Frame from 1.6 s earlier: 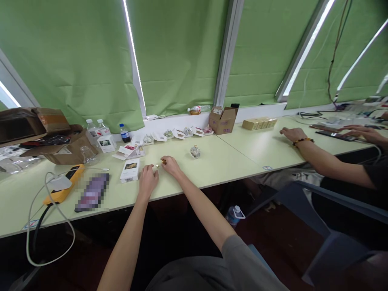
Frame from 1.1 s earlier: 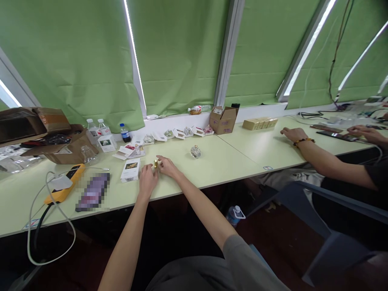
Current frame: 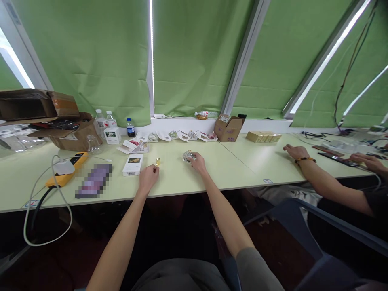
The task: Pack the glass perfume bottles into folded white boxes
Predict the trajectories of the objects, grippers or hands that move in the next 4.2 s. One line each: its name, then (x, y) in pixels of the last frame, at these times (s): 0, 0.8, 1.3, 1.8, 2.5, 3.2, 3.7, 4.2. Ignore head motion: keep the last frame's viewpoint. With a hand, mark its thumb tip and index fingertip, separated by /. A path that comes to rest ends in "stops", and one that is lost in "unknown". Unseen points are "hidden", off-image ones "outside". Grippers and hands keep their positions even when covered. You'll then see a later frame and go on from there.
round glass perfume bottle: (188, 156) (174, 160) (175, 159) (175, 159) (175, 159) (175, 159) (176, 159) (169, 160)
small gold spray pump with tube: hidden hidden (157, 167) (159, 168) (167, 168) (173, 167) stops
left hand: (158, 169)/(157, 173) (158, 169)/(158, 173) (154, 167)/(155, 170) (155, 167)/(155, 171) (156, 168)/(156, 172) (167, 167)/(167, 161) (176, 162)/(173, 157) (169, 163)/(167, 158)
right hand: (189, 158)/(191, 154) (179, 159)/(180, 151) (163, 169)/(159, 163) (163, 169)/(161, 171) (168, 168)/(167, 169) (174, 169)/(174, 168) stops

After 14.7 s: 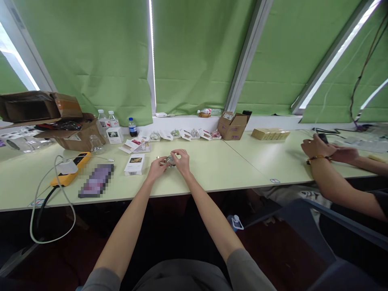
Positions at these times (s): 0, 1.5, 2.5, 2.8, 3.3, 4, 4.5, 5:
left hand: (171, 164)/(169, 158) (170, 163)/(168, 161) (160, 162)/(160, 154) (159, 163)/(161, 157) (160, 157)/(158, 155) (162, 156)/(160, 153) (161, 155)/(160, 151) (163, 155)/(161, 150)
right hand: (173, 153)/(171, 154) (175, 163)/(174, 157) (178, 162)/(177, 156) (177, 162)/(177, 157) (175, 164)/(174, 158) (174, 164)/(173, 158) (171, 166)/(170, 159) (170, 166)/(168, 160)

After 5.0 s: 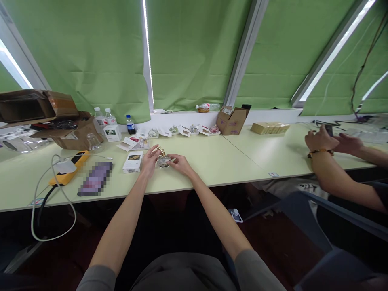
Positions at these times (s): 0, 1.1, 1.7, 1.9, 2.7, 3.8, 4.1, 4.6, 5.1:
round glass perfume bottle: (163, 161) (164, 161) (164, 161) (164, 162) (164, 161) (164, 162) (166, 159) (179, 153) (182, 152)
gold bottle cap: (162, 151) (163, 152) (164, 152) (164, 153) (164, 153) (164, 153) (166, 152) (180, 146) (182, 145)
left hand: (160, 152)/(159, 146) (164, 154)/(162, 149) (163, 151)/(164, 150) (163, 151)/(164, 150) (163, 151)/(164, 150) (163, 152)/(163, 151) (156, 150)/(160, 152) (162, 158)/(163, 159) (163, 159)/(163, 160)
right hand: (168, 163)/(167, 156) (168, 163)/(167, 156) (168, 163)/(167, 157) (168, 163)/(166, 157) (168, 163)/(166, 157) (168, 163)/(167, 156) (170, 160)/(169, 156) (181, 154)/(183, 152) (184, 154)/(186, 151)

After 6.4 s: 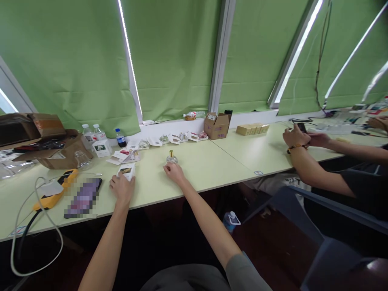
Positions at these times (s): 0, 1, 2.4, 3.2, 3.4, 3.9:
white perfume box with picture: (126, 172) (156, 166) (156, 161) (156, 163) stops
left hand: (134, 177)/(122, 173) (149, 165)/(152, 164) (154, 169)/(152, 163) stops
right hand: (165, 167)/(165, 172) (160, 166)/(162, 165) (163, 166)/(163, 161) (164, 165)/(164, 155) stops

